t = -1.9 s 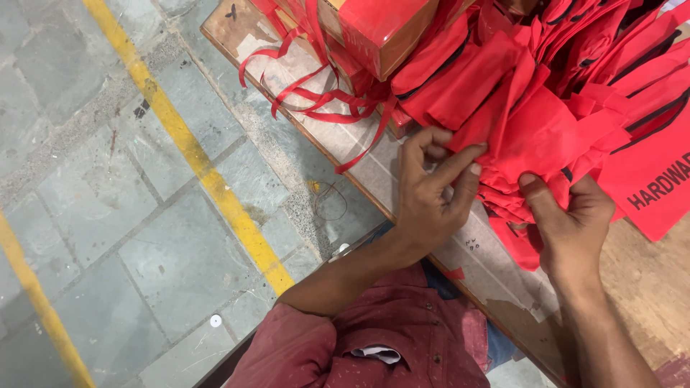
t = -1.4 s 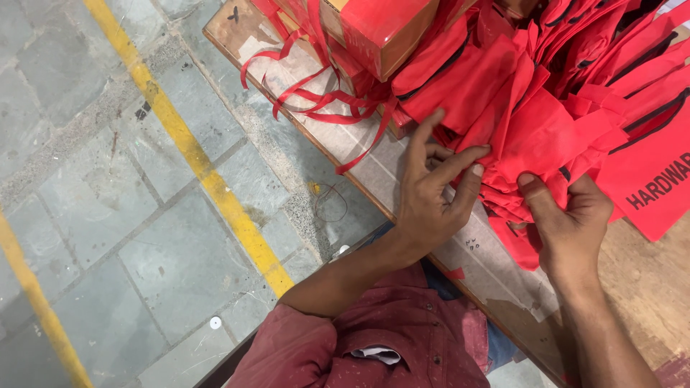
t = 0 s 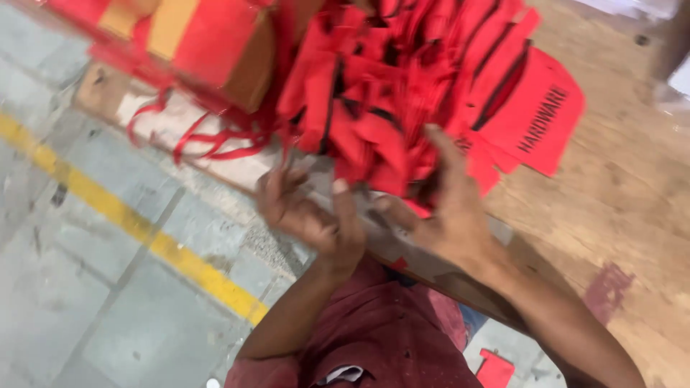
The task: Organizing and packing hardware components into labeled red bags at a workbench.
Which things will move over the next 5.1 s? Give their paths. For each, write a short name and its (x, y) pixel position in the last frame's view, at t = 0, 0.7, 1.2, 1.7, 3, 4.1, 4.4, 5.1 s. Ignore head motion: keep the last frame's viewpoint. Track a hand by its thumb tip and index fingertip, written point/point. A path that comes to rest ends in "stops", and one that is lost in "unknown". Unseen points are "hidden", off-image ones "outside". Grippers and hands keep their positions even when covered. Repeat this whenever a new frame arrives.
stack of red zip pouches: (367, 135) (367, 135) (367, 93) (370, 97) (367, 103) stops
small bunch of red zip pouches: (507, 92) (538, 81) (549, 69) (603, 72) (587, 71) (579, 74) stops
left hand: (343, 179)/(283, 162) (527, 163)/(543, 116) (425, 124)/(429, 117) (448, 146)/(465, 97) (489, 138)/(488, 84) (476, 127)/(484, 72) (479, 131)/(483, 69) (504, 168)/(525, 159)
right hand: (383, 207)/(432, 132) (517, 132)/(524, 111) (526, 127)/(550, 100) (562, 130)/(542, 117) (547, 111)/(544, 114) (552, 110)/(543, 120) (551, 110)/(541, 119) (550, 113)/(540, 130)

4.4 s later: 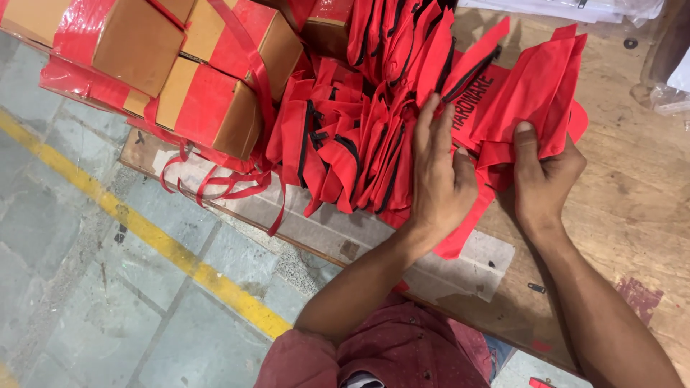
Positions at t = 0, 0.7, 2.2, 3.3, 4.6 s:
small bunch of red zip pouches: (534, 102) (529, 102) (523, 104) (519, 105) (515, 102)
left hand: (456, 157)/(446, 103) (489, 186)/(507, 177) (467, 150)/(447, 103) (467, 136)/(410, 100) (479, 125)/(417, 89)
right hand: (527, 126)/(522, 135) (526, 130)/(520, 147) (513, 126)/(509, 130) (510, 126)/(509, 127) (504, 125)/(506, 127)

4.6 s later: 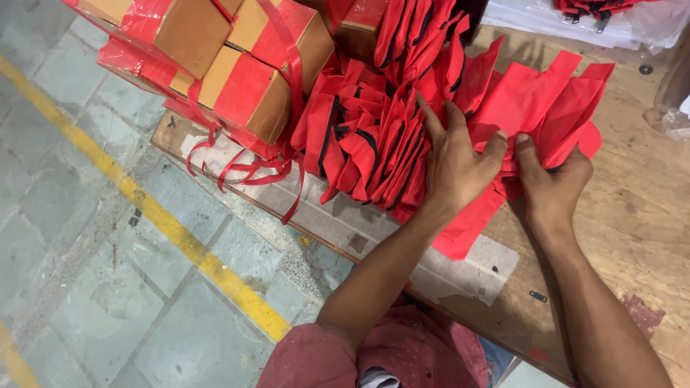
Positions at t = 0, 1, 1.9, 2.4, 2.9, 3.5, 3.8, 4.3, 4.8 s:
small bunch of red zip pouches: (539, 116) (531, 115) (536, 116) (539, 113) (534, 115) (533, 118) (529, 119) (540, 101) (481, 73)
left hand: (503, 135)/(444, 97) (492, 134)/(443, 92) (487, 112)/(411, 75) (487, 108)/(407, 74) (482, 108)/(392, 73) (479, 110)/(412, 69) (479, 115)/(413, 69) (532, 164)/(548, 133) (558, 210)/(568, 193)
right hand: (527, 137)/(528, 140) (520, 137)/(524, 138) (521, 137)/(525, 136) (522, 137)/(525, 138) (521, 137)/(527, 142) (520, 141)/(526, 136) (518, 142)/(524, 139) (544, 147)/(549, 152) (471, 114)/(500, 74)

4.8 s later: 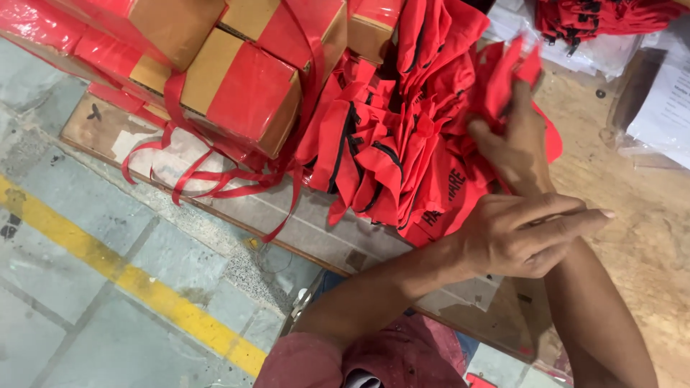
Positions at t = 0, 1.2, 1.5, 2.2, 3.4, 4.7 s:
small bunch of red zip pouches: (505, 84) (560, 155) stops
left hand: (577, 227)/(603, 214) (577, 271)/(602, 267) (563, 267)/(583, 259) (563, 282)/(587, 285) (570, 291)/(593, 290) (558, 283)/(585, 282)
right hand: (473, 124)/(503, 87) outside outside outside outside outside

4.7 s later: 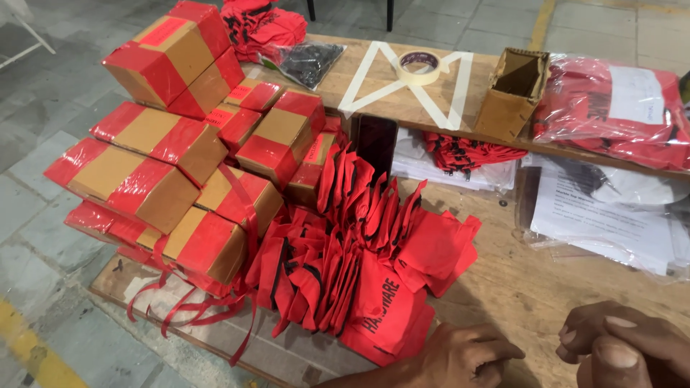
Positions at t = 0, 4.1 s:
left hand: (495, 363)/(514, 358) (491, 330)/(500, 316)
right hand: (618, 357)/(611, 318) outside

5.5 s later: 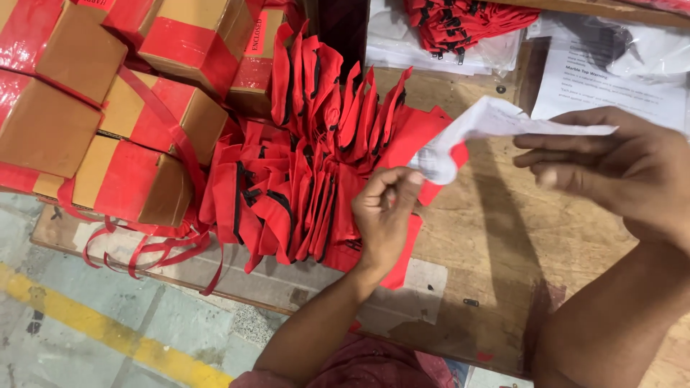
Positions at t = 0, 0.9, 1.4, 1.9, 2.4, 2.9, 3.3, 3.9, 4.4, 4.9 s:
handwritten white paper slip: (501, 124) (494, 149) (496, 150) (495, 150) (495, 149) (497, 149) (496, 164) (484, 204) (421, 182) (421, 198)
left hand: (415, 182)/(416, 177) (378, 174)/(388, 175) (379, 174)/(389, 175) (380, 175)/(390, 176) (379, 175)/(389, 176) (378, 176)/(390, 176) (386, 193)/(407, 195) (414, 228)/(416, 161) (416, 195)/(412, 177) (400, 195)/(392, 187)
right hand: (551, 159)/(550, 133) (574, 124)/(575, 122) (576, 126)/(576, 127) (575, 127)/(574, 123) (578, 126)/(577, 125) (578, 125)/(579, 125) (565, 140)/(564, 129) (468, 162)/(467, 150) (452, 203)/(448, 149) (460, 236)/(432, 196)

